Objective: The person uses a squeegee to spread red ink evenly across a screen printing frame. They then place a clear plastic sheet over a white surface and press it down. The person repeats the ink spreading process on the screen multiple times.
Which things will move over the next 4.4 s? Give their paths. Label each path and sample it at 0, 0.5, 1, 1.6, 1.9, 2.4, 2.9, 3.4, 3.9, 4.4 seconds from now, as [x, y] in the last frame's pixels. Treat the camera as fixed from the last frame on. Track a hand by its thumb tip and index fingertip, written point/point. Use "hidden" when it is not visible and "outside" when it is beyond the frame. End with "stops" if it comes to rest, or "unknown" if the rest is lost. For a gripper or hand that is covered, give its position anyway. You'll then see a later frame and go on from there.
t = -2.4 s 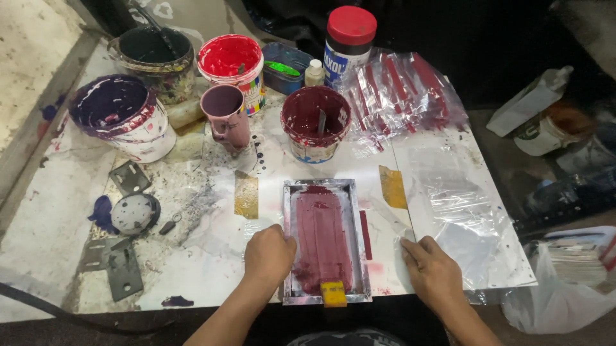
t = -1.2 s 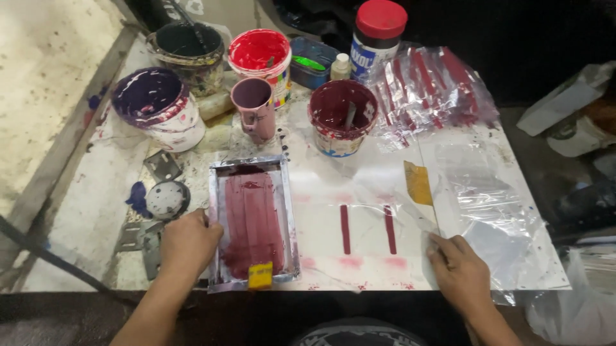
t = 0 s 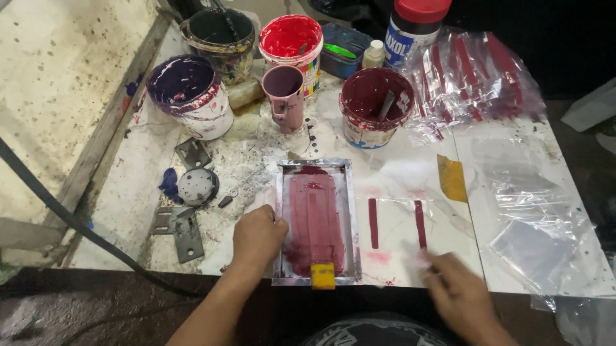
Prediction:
metal screen printing frame with red ink: [316, 222] [328, 223] stops
left hand: [279, 222]/[275, 233] [290, 222]/[287, 229] stops
right hand: [427, 275]/[423, 253] [381, 295]/[376, 271] stops

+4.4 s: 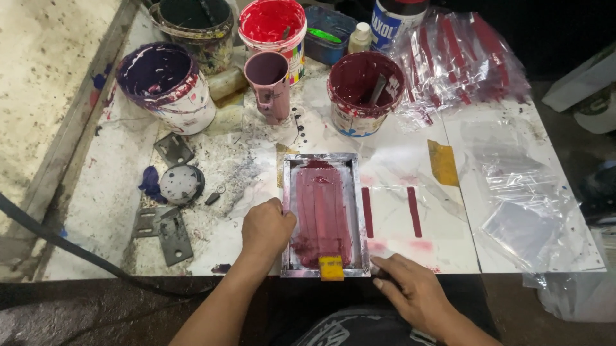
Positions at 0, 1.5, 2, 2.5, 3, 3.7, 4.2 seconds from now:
small yellow squeegee: [331, 268] [328, 266] [322, 168] [319, 233] [323, 173] [322, 204] [321, 226]
left hand: [285, 216]/[282, 224] [307, 275]/[286, 215] stops
right hand: [378, 281]/[373, 257] [330, 278]/[328, 264] [328, 172]/[321, 167] [331, 241]/[315, 226] [325, 176]/[323, 174] [328, 248]/[326, 231] [328, 243]/[320, 223]

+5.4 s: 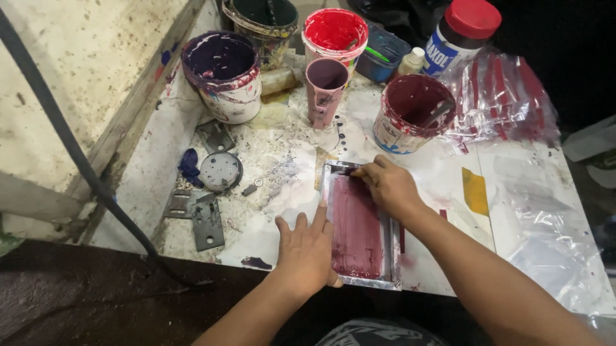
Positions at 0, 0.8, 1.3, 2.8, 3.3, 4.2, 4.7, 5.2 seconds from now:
small yellow squeegee: [357, 173] [360, 184] [357, 180] [349, 179] [351, 208] [354, 266] [354, 276] [355, 276]
left hand: [342, 287]/[327, 225] [341, 287]/[328, 226] [342, 287]/[327, 226] [342, 288]/[328, 226] [341, 286]/[327, 227] [341, 285]/[328, 227] [339, 287]/[327, 225] [326, 227]/[324, 213]
right hand: [360, 174]/[358, 172] [366, 187]/[361, 190] [358, 182]/[352, 178] [347, 181]/[352, 181] [356, 273]/[365, 276] [361, 273]/[359, 270] [360, 287]/[356, 276] [434, 280]/[432, 257]

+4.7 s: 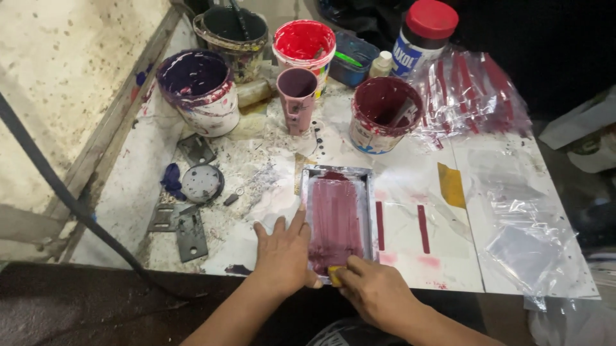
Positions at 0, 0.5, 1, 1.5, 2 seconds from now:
left hand: [321, 287]/[307, 228] [307, 230]/[305, 217] [318, 221]/[299, 218] [302, 222]/[299, 234] [302, 221]/[299, 232]
right hand: [341, 286]/[337, 275] [413, 274]/[411, 252] [454, 256]/[454, 242] stops

